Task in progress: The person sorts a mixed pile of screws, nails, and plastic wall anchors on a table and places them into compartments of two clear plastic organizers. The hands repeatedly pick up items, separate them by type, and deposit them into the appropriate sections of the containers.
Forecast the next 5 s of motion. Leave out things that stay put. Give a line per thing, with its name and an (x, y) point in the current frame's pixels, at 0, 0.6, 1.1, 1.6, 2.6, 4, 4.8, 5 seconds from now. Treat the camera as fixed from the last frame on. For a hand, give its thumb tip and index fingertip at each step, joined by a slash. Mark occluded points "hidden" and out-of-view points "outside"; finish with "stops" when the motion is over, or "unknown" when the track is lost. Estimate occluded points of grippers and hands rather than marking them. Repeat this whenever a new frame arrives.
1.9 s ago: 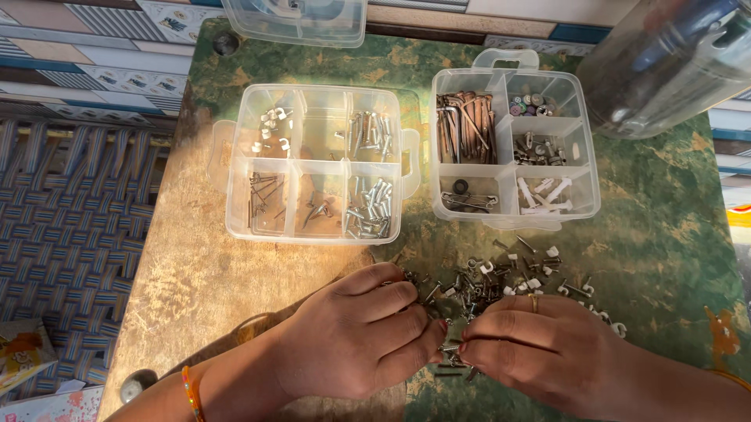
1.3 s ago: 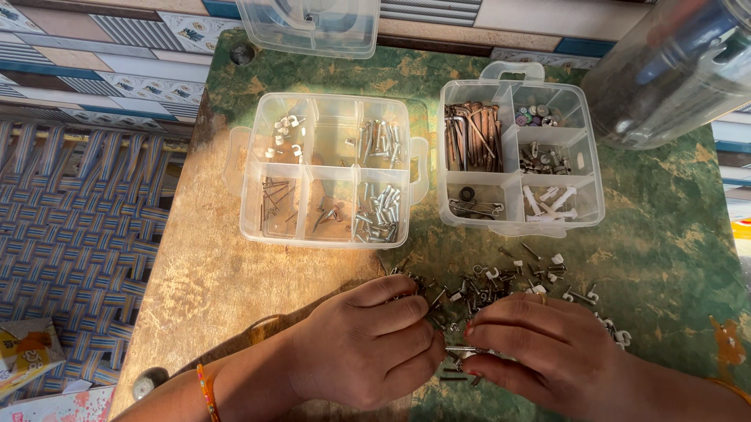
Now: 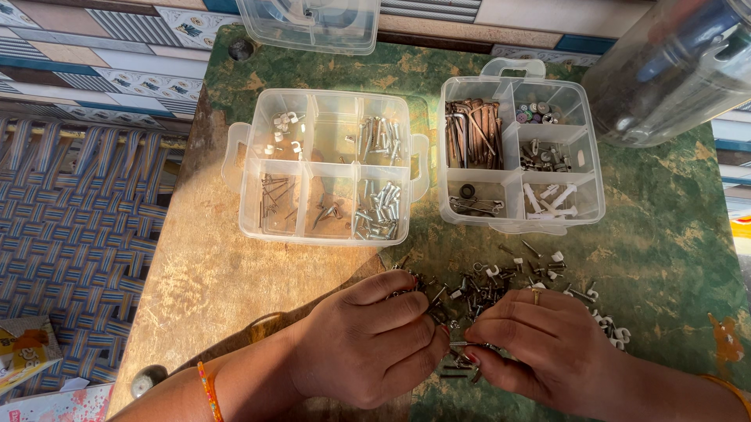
silver screw: (459, 342) (463, 345) (384, 232) (386, 211) (395, 237) hidden hidden hidden
silver screw: hidden hidden hidden hidden hidden (465, 354) (435, 243) hidden
left hand: (432, 345)/(438, 334) (426, 347)/(442, 337) (370, 252)/(362, 245) (374, 229)/(370, 226) (374, 253)/(374, 251) (439, 368)/(451, 370) (407, 271)/(415, 264) (372, 146)/(381, 133)
right hand: (473, 354)/(478, 337) (472, 355)/(479, 337) (539, 317)/(542, 292) (592, 290)/(600, 272) (581, 345)/(572, 308) (482, 368)/(476, 346) (517, 321)/(500, 282) (532, 300)/(518, 265)

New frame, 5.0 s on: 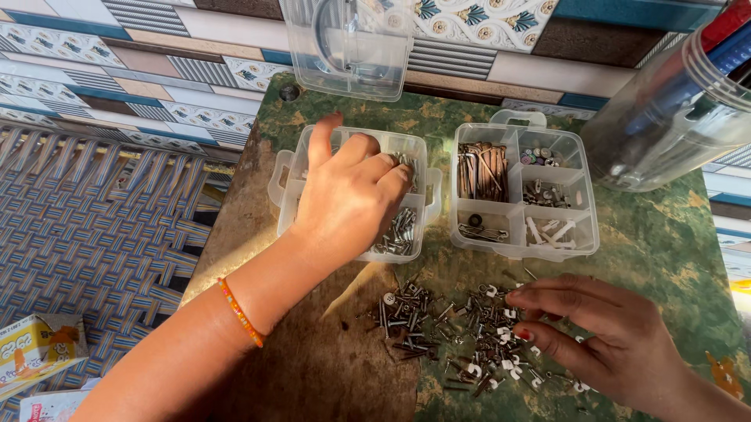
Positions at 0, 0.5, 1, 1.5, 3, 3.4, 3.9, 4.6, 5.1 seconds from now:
pile of mixed screws, nails and white clips: (475, 331) (475, 331) (475, 331) (523, 320) (528, 357) (543, 359) (531, 372) (511, 336) (511, 336)
left hand: (393, 185)/(402, 174) (394, 359)/(392, 316) (424, 409)/(419, 305) (482, 413)/(488, 309) (513, 376)/(538, 293) (511, 373)/(539, 289) (508, 372)/(537, 305) (519, 377)/(532, 376) (475, 306)/(486, 299)
right hand: (533, 332)/(520, 298) (534, 330)/(528, 296) (552, 341)/(548, 274) outside/(609, 317) (530, 349)/(519, 319) (545, 352)/(539, 329) (541, 344)/(541, 325) (550, 375)/(548, 343) (561, 359)/(563, 298)

